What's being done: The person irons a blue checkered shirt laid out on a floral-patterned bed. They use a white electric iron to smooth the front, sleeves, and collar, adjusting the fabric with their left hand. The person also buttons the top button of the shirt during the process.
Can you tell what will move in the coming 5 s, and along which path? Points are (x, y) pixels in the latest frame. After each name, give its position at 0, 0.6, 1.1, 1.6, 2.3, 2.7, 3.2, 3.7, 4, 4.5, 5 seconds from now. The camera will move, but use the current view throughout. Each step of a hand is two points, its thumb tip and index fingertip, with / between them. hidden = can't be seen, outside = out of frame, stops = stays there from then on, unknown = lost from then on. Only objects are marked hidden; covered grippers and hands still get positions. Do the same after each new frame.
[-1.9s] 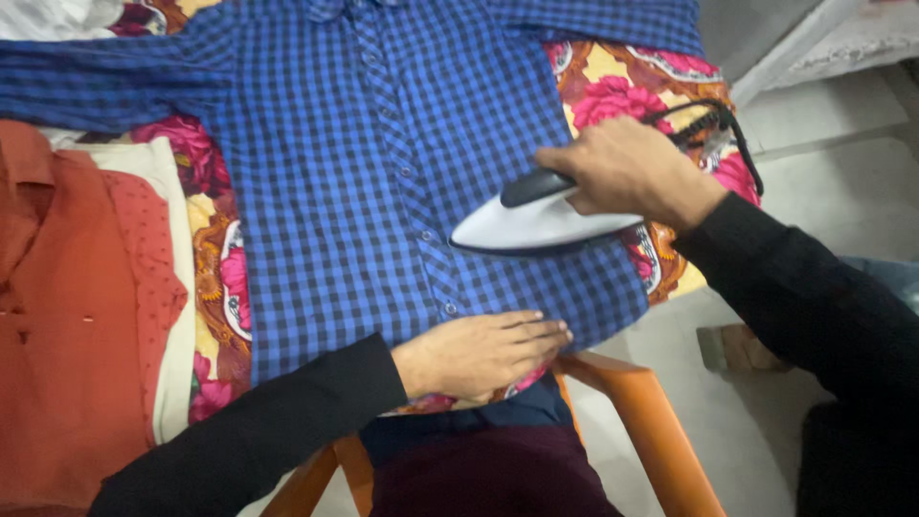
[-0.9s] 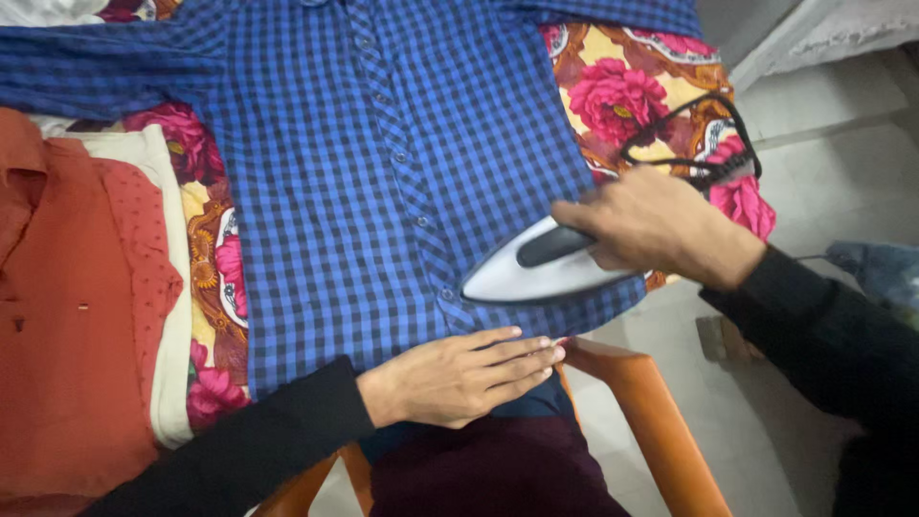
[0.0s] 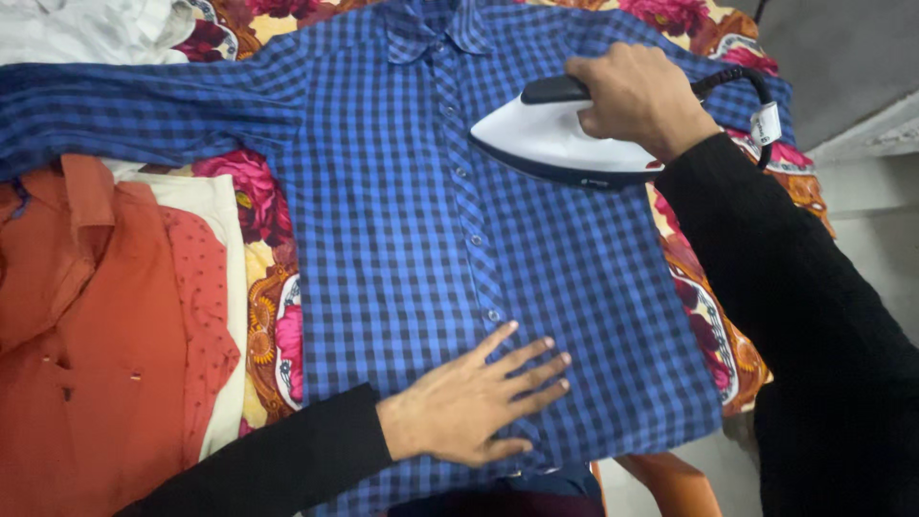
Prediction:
white electric iron: (572, 135) (537, 132) (515, 125) (521, 105) (589, 111) (564, 67) (585, 129) (626, 168) (634, 184) (638, 219) (625, 229)
left hand: (526, 451)/(562, 386) (477, 238)/(440, 167) (465, 237)/(450, 180) (462, 233)/(450, 178) (496, 232)/(479, 171) (503, 195)/(485, 139) (507, 202)/(482, 149) (547, 291)/(528, 223) (557, 335)/(548, 262) (581, 404)/(595, 326) (585, 462)/(637, 405)
right hand: (594, 110)/(579, 78) (513, 75)/(519, 34) (486, 66)/(490, 20) (501, 42)/(504, 9) (574, 49)/(582, 11) (549, 10)/outside (565, 82)/(574, 31) (606, 122)/(613, 64) (619, 146)/(619, 90) (629, 204)/(609, 144) (635, 210)/(622, 180)

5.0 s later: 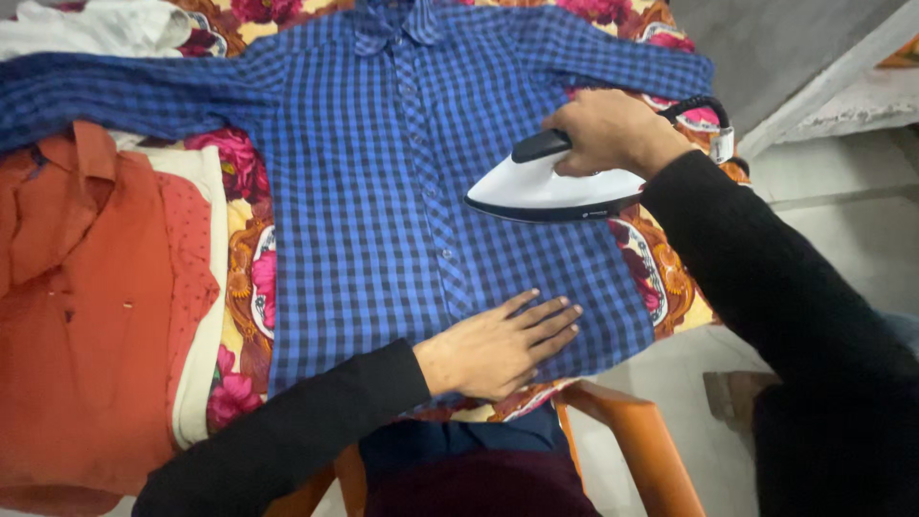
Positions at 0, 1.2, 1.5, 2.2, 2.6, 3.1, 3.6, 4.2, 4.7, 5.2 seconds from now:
white electric iron: (557, 184) (554, 236) (571, 303) (553, 274) (537, 186) (494, 94) (476, 43) (477, 29) (484, 73) (487, 76)
left hand: (531, 384)/(572, 330) (519, 396)/(575, 354) (509, 419)/(545, 386) (488, 407)/(515, 356) (489, 393)/(524, 340) (490, 283)/(513, 231) (501, 294)/(527, 255) (538, 275)/(573, 241) (553, 307)/(584, 266) (550, 340)/(582, 297)
right hand: (563, 166)/(551, 142) (570, 215)/(554, 196) (603, 282)/(587, 259) (582, 255)/(573, 235) (551, 162)/(545, 142) (503, 73)/(504, 52) (487, 20)/(485, 3) (488, 4)/outside (492, 49)/(489, 36) (494, 52)/(492, 35)

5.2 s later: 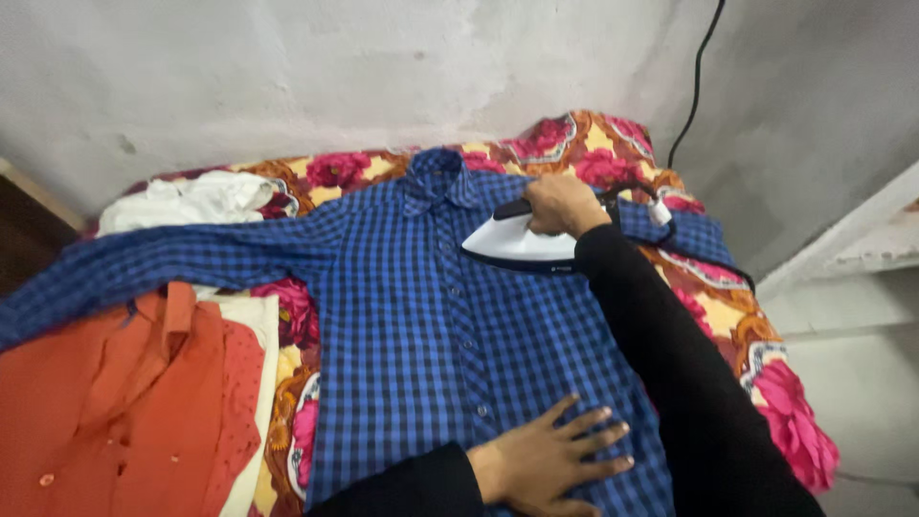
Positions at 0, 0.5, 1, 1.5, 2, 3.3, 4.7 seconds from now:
white electric iron: (528, 238) (552, 288) (548, 292) (580, 353) (595, 386) (591, 398) (548, 311)
left hand: outside/(629, 467) outside/(628, 486) outside/(623, 505) outside/(622, 515) outside outside outside/(549, 478)
right hand: (535, 221)/(533, 207) (561, 270)/(554, 256) (556, 272)/(546, 257) (596, 335)/(581, 315) (615, 368)/(599, 346) (617, 381)/(605, 359) (559, 295)/(550, 276)

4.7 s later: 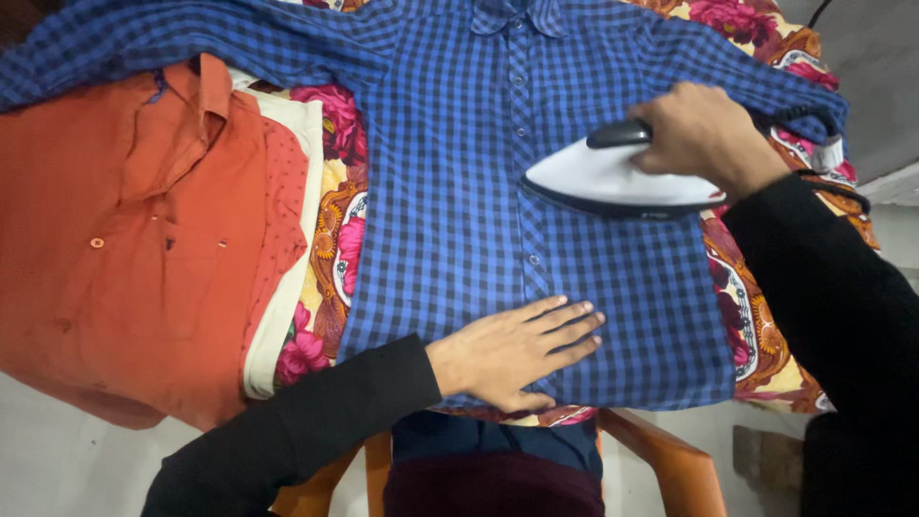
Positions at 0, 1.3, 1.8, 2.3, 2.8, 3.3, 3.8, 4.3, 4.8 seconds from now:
white electric iron: (623, 175) (655, 250) (614, 276) (623, 293) (662, 291) (525, 183) (454, 106) (444, 119) (448, 157)
left hand: (547, 407)/(593, 337) (543, 425)/(577, 368) (544, 426)/(576, 370) (544, 429)/(575, 375) (456, 375)/(462, 294) (405, 388)/(390, 304) (400, 367)/(389, 320) (397, 388)/(385, 312) (400, 401)/(379, 323)
right hand: (644, 157)/(638, 133) (682, 230)/(673, 212) (636, 252)/(634, 239) (656, 274)/(641, 254) (688, 274)/(687, 262) (546, 160)/(541, 145) (467, 79)/(461, 58) (457, 90)/(448, 66) (462, 132)/(453, 110)

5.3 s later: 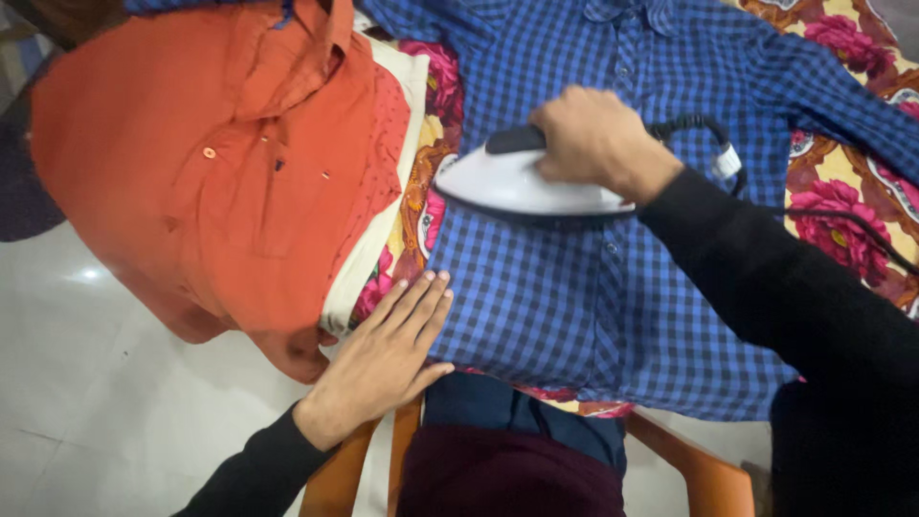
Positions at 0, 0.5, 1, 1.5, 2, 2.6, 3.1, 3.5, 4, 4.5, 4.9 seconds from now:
white electric iron: (531, 181) (522, 234) (541, 212) (557, 93) (572, 20) (557, 23) (555, 40) (546, 92) (532, 161) (528, 142) (530, 205)
left hand: (453, 366)/(446, 290) (435, 353)/(442, 300) (458, 326)/(457, 279) (503, 240)/(492, 238) (503, 137)/(503, 78) (502, 137)/(502, 82) (482, 167)/(472, 115) (483, 229)/(473, 174) (478, 300)/(475, 232) (470, 324)/(466, 252) (462, 342)/(460, 272)
right hand: (549, 157)/(539, 138) (541, 214)/(531, 194) (558, 188)/(550, 174) (573, 70)/(573, 53) outside outside (572, 15)/(576, 3) (564, 71)/(568, 57) (552, 134)/(550, 119) (550, 119)/(551, 103) (542, 180)/(539, 166)

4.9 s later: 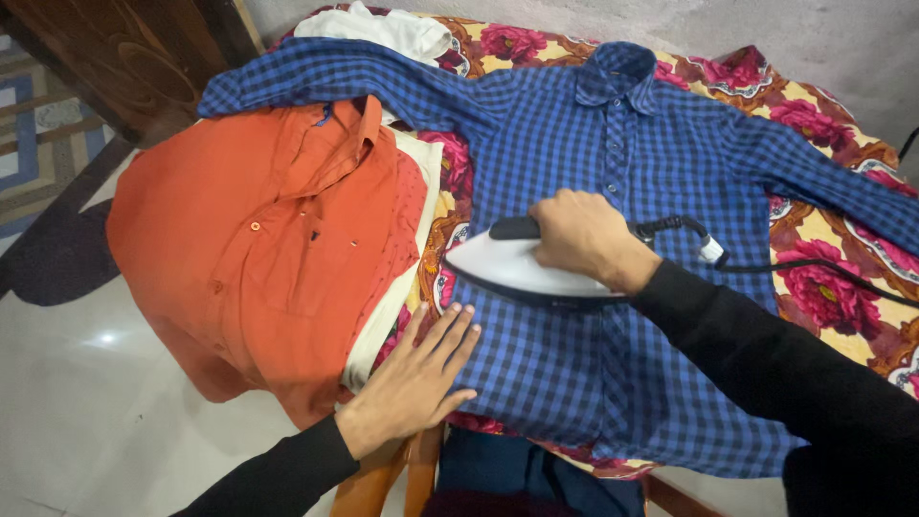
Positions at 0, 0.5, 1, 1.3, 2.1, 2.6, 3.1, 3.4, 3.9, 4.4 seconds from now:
white electric iron: (534, 264) (518, 299) (520, 286) (533, 248) (558, 158) (533, 125) (521, 119) (522, 135) (512, 118) (508, 111)
blue checkered shirt: (612, 266) (612, 266) (612, 266) (612, 266) (612, 266) (622, 246) (623, 244) (616, 250) (618, 244) (619, 232)
left hand: (476, 395)/(472, 327) (428, 395)/(467, 355) (438, 406)/(468, 364) (446, 341)/(467, 313) (427, 133)/(441, 108) (436, 146)/(433, 138) (437, 134)/(436, 123) (454, 79)/(447, 69) (447, 70)/(438, 71) (442, 116)/(443, 78)
right hand: (544, 242)/(541, 230) (535, 278)/(529, 260) (534, 262)/(529, 246) (543, 230)/(544, 217) (538, 123)/(557, 82) (512, 89)/(517, 56) (499, 81)/(502, 46) (502, 99)/(503, 71) (492, 84)/(497, 55) (489, 72)/(492, 47)

